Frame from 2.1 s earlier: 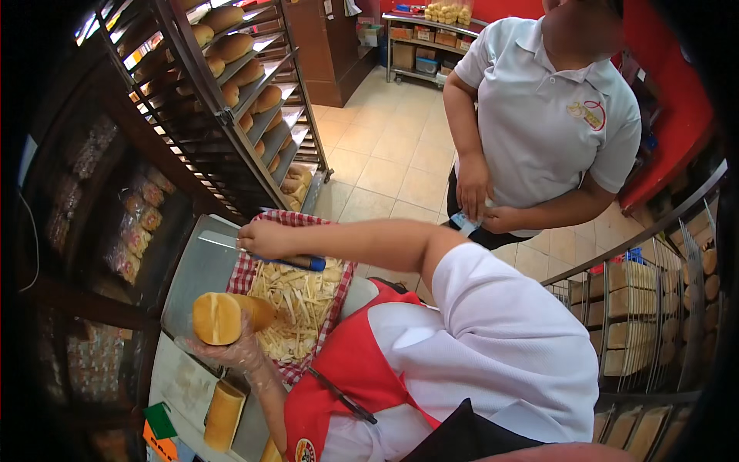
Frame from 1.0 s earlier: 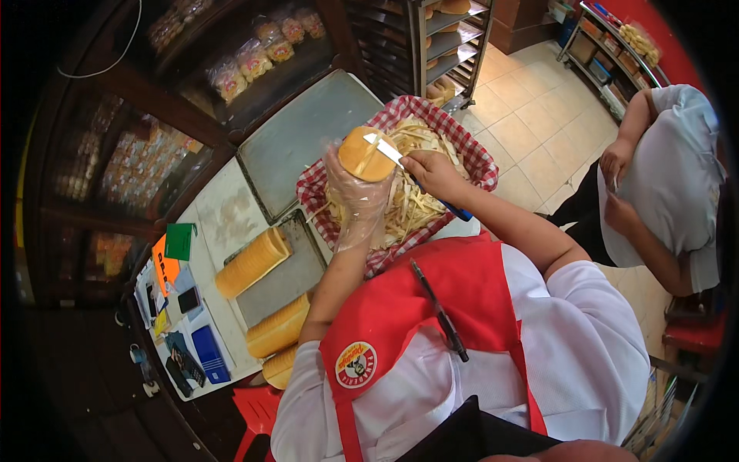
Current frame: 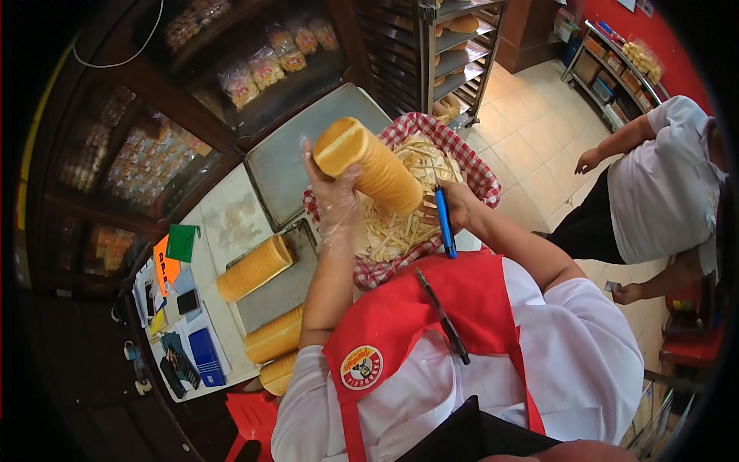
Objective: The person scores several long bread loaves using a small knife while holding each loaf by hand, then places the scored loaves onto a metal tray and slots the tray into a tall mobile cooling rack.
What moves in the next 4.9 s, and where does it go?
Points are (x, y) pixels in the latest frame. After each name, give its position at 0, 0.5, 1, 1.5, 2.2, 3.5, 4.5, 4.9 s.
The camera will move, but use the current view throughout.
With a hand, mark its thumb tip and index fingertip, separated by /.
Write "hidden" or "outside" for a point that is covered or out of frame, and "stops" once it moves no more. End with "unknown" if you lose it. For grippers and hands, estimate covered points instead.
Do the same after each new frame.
blue-handled utility knife: (443, 216) (437, 196) (419, 198) (433, 204) (430, 207) (410, 205) (427, 216) (427, 216)
ridged cylindrical bread loaf: (369, 166) (403, 176) (400, 185) (396, 198) (388, 198) (386, 194) (347, 138) (336, 143)
left hand: (357, 160)/(319, 139) (387, 167)/(377, 147) (398, 189)/(351, 163) (352, 171)/(338, 157) (336, 167)/(329, 162) (341, 154)/(340, 150) (278, 141)/(269, 121) (249, 173)/(275, 131)
right hand: (435, 178)/(428, 189) (438, 156)/(425, 164) (413, 154)/(403, 167) (432, 171)/(422, 182) (431, 183)/(424, 193) (396, 185)/(403, 192) (438, 130)/(400, 141) (453, 126)/(418, 127)

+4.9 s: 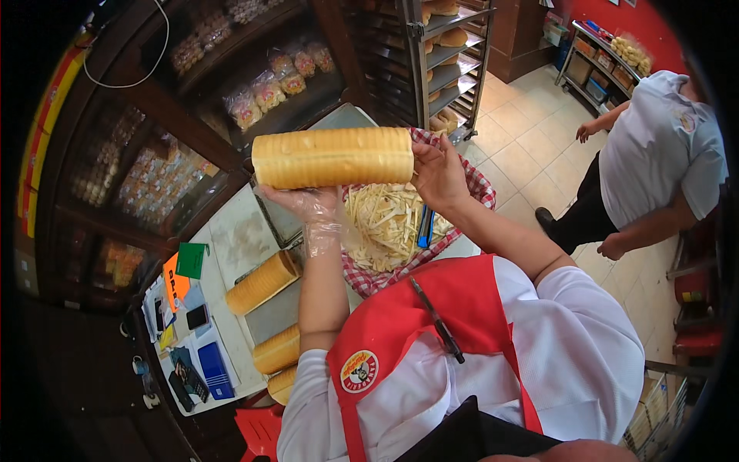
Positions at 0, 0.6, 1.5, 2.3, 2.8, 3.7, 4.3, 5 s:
blue-handled utility knife: (426, 224) (426, 224) (426, 224) (426, 224) (426, 224) (424, 192) (483, 187) (483, 187)
ridged cylindrical bread loaf: (333, 158) (337, 160) (326, 187) (270, 313) stops
ridged cylindrical bread loaf: (262, 283) (262, 283) (262, 283) (262, 283) (262, 283) (352, 199) (365, 194) (366, 197)
left hand: (255, 188)/(278, 150) (267, 170)/(294, 141) (256, 207)/(275, 175) (230, 319)/(233, 321) (297, 260)/(293, 254) (334, 212)/(347, 168) (354, 195)/(344, 169) (354, 196)/(351, 180)
right hand: (442, 137)/(409, 140) (443, 150)/(417, 152) (414, 164)/(402, 169) (305, 279)/(314, 276) (356, 254)/(357, 261) (424, 219)/(430, 204) (432, 201)/(431, 189) (365, 154)/(360, 131)

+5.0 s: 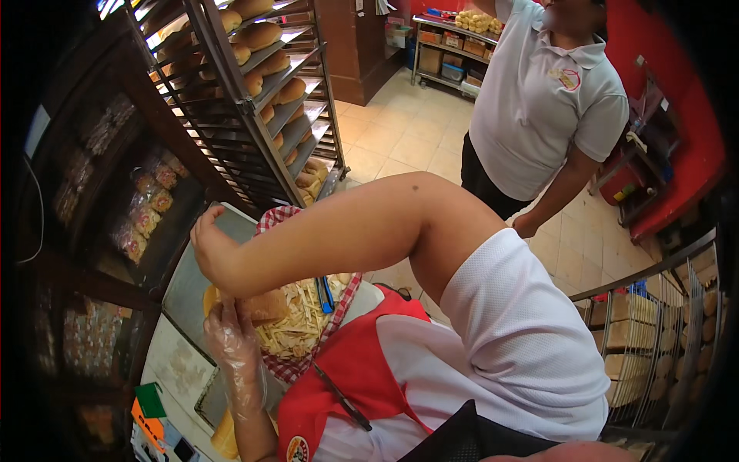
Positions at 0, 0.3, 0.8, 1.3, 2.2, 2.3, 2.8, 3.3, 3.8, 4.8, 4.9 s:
blue-handled utility knife: (323, 289) (323, 289) (323, 289) (323, 289) (320, 267) (323, 265) (294, 261) (249, 254) (287, 287) (300, 273) (301, 273)
ridged cylindrical bread loaf: (251, 305) (243, 301) (245, 302) (246, 303) (249, 303) (249, 302) (246, 306) (249, 307) (239, 315) (238, 308) (239, 306)
left hand: (239, 309)/(230, 296) (241, 309)/(231, 293) (244, 307)/(231, 291) (244, 309)/(231, 292) (242, 316)/(234, 303) (242, 315)/(234, 302) (244, 316)/(234, 301) (244, 317)/(227, 301) (225, 330)/(218, 320) (242, 312)/(231, 303) (241, 309)/(230, 301)
right hand: (231, 265)/(219, 244) (221, 229)/(215, 222) (218, 214)/(208, 220) (218, 206)/(204, 217) (324, 297)/(323, 289) (327, 293)/(324, 284) (312, 249)/(299, 236) (278, 274)/(267, 263) (303, 288)/(284, 266) (309, 282)/(310, 259) (309, 282)/(311, 260)

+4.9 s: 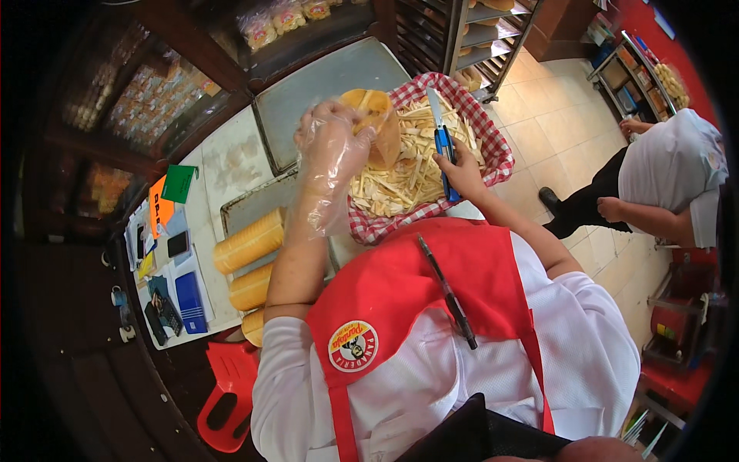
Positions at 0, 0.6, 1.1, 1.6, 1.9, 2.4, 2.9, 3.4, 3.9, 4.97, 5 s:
blue-handled utility knife: (442, 141) (441, 145) (439, 146) (437, 147) (436, 145) (437, 147) (437, 145) (434, 144) (442, 173) stops
left hand: (368, 131)/(360, 117) (381, 119)/(369, 117) (370, 114)/(364, 113) (373, 124)/(367, 119) (384, 128)/(378, 121) (383, 118)/(376, 106) (374, 115)/(367, 113) (388, 136)/(380, 115) (378, 154)/(369, 145) (385, 138)/(363, 90) (385, 137)/(362, 90)
right hand: (435, 156)/(445, 140) (431, 161)/(444, 144) (425, 159)/(433, 144) (425, 160)/(432, 145) (427, 161)/(435, 145) (428, 160)/(438, 144) (428, 160)/(437, 144) (426, 160)/(435, 143) (406, 154)/(415, 114) (396, 124)/(392, 106) (397, 124)/(392, 107)

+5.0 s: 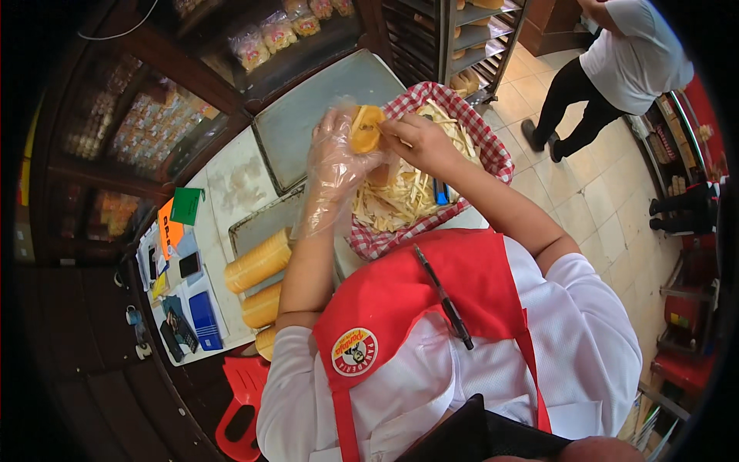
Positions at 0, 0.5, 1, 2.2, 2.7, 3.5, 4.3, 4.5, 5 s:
blue-handled utility knife: (440, 187) (440, 187) (440, 187) (440, 187) (440, 187) (440, 187) (440, 187) (435, 156) (447, 160)
ridged cylindrical bread loaf: (369, 139) (367, 138) (359, 138) (353, 151) (431, 129) (430, 146) (358, 149) (368, 149) (369, 149)
left hand: (380, 155)/(354, 109) (382, 150)/(337, 115) (370, 160)/(358, 165) (418, 213)/(412, 195) (365, 220)/(359, 218) (185, 163)/(186, 174) (358, 163)/(337, 125) (376, 162)/(348, 125) (367, 151)/(349, 133)
right hand: (391, 141)/(385, 125) (421, 116)/(416, 119) (431, 200)/(435, 198) (364, 178)/(339, 142) (437, 81)/(445, 70) (453, 114)/(460, 96) (392, 105)/(389, 102) (425, 175)/(427, 152) (430, 164)/(440, 160)

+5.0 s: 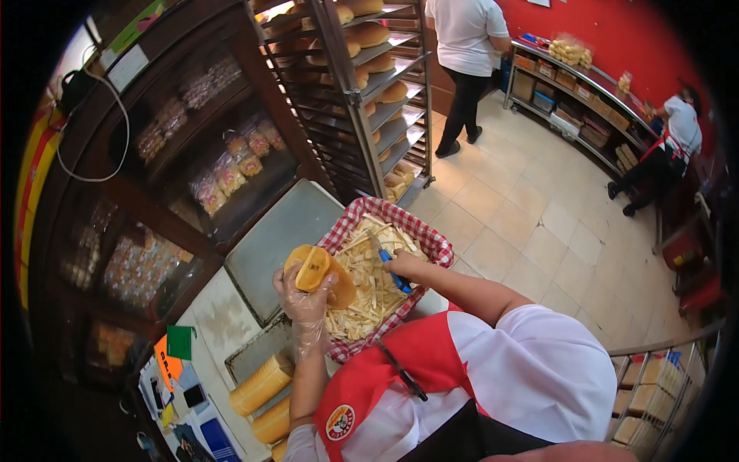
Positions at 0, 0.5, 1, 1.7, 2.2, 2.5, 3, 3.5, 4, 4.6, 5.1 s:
blue-handled utility knife: (390, 263) (390, 257) (397, 254) (396, 261) (395, 267) (400, 254) (386, 251) (396, 240) stops
left hand: (320, 278)/(301, 267) (300, 272)/(300, 269) (309, 269)/(306, 255) (321, 261)/(307, 262) (325, 280)/(315, 269) (308, 270)/(298, 266) (331, 277)/(293, 267) (350, 274)/(293, 270) (329, 278)/(281, 277) (338, 272)/(285, 272) (335, 269)/(285, 268)
right hand: (380, 269)/(390, 262) (380, 250)/(379, 264) (385, 254)/(384, 254) (387, 249)/(383, 262) (381, 257)/(379, 268) (383, 249)/(378, 258) (370, 245)/(368, 260) (376, 240)/(366, 226) (378, 249)/(364, 227) (381, 249)/(369, 223) (377, 238)/(370, 237)

